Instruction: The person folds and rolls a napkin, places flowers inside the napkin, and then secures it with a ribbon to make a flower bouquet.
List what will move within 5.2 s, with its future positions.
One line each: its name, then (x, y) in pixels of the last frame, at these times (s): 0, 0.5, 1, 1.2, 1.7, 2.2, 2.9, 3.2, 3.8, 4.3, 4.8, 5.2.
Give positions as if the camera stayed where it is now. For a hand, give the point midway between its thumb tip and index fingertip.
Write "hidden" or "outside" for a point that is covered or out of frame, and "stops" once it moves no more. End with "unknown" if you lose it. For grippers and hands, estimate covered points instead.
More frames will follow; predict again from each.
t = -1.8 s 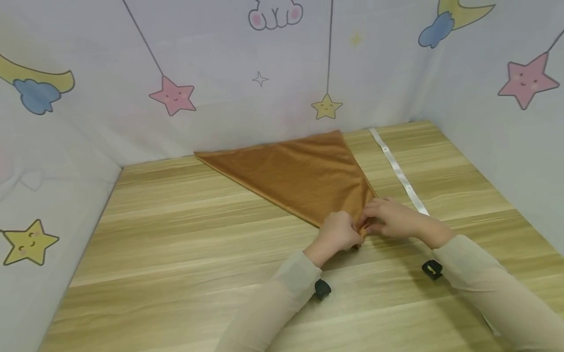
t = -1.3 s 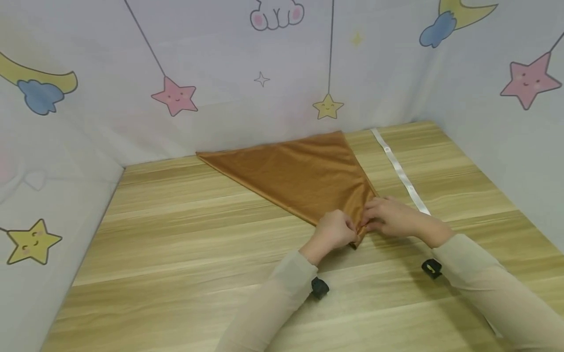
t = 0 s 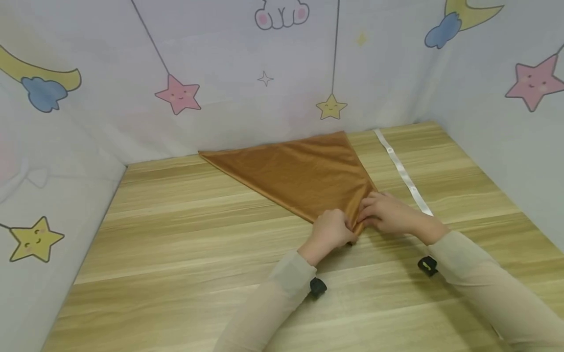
left hand: (347, 240) (341, 234) (344, 235) (341, 233) (336, 233) (334, 231) (329, 227) (327, 225) (322, 226) stops
right hand: (354, 222) (354, 219) (349, 217) (349, 217) (347, 217) (346, 216) (338, 213) (338, 213) (335, 211) (331, 211) (330, 211) (326, 212)

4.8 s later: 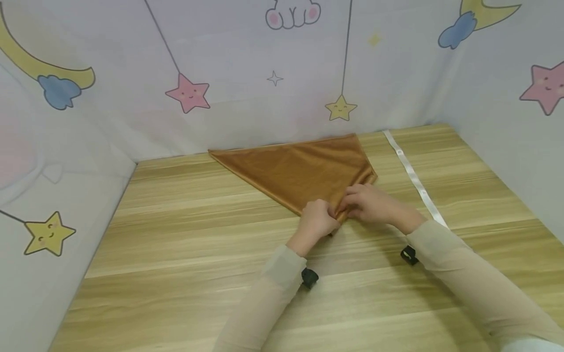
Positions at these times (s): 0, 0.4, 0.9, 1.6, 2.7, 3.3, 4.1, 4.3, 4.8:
left hand: (328, 225) (329, 223) (324, 221) (322, 225) (311, 225) (312, 223) (304, 224) stops
right hand: (337, 212) (334, 213) (332, 209) (330, 210) (329, 209) (325, 210) stops

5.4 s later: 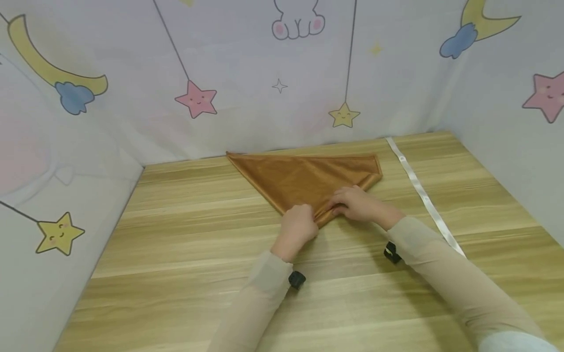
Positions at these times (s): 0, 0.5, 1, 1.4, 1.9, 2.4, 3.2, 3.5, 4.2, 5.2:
left hand: (305, 226) (304, 225) (300, 226) (299, 226) (302, 228) (295, 224) (291, 223) (296, 222) (293, 226) (291, 223)
right hand: (324, 211) (325, 212) (322, 212) (321, 213) (319, 212) (316, 213) (312, 214) (311, 215) (309, 216) (306, 216)

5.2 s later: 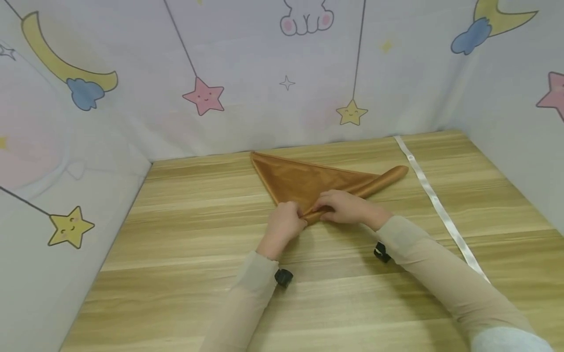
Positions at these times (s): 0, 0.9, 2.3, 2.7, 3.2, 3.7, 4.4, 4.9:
brown cloth napkin: (311, 187) (310, 189) (312, 193) (313, 193) (313, 195) stops
left hand: (297, 221) (296, 220) (292, 220) (288, 219) stops
right hand: (312, 214) (311, 214) (319, 211) stops

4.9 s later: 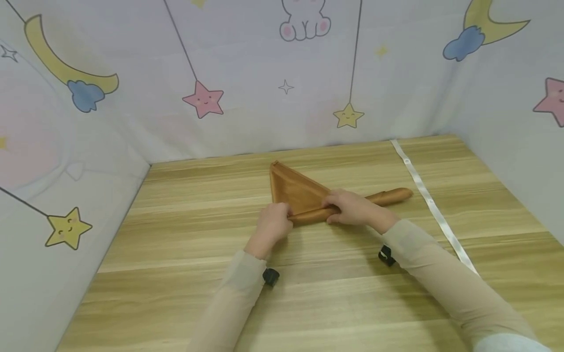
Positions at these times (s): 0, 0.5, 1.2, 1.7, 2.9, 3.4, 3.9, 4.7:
right hand: (319, 213) (317, 212) (317, 215) (316, 212) (313, 213) (313, 212) (311, 213) (307, 217)

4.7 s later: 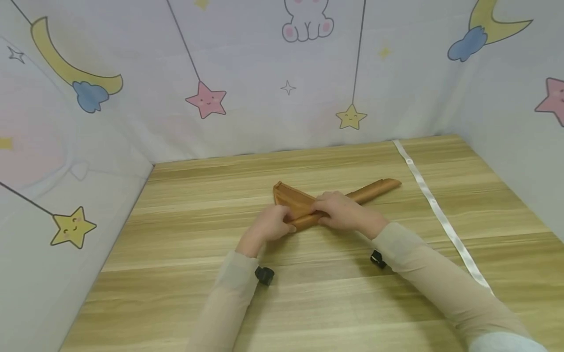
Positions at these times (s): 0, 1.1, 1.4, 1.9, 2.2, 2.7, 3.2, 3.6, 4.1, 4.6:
brown cloth napkin: (309, 209) (348, 199) (348, 199) (345, 198) (346, 200) (345, 198) (344, 198) (345, 200) (343, 198) (341, 197)
right hand: (309, 216) (304, 216) (304, 217) (300, 218) (300, 217) (297, 216) stops

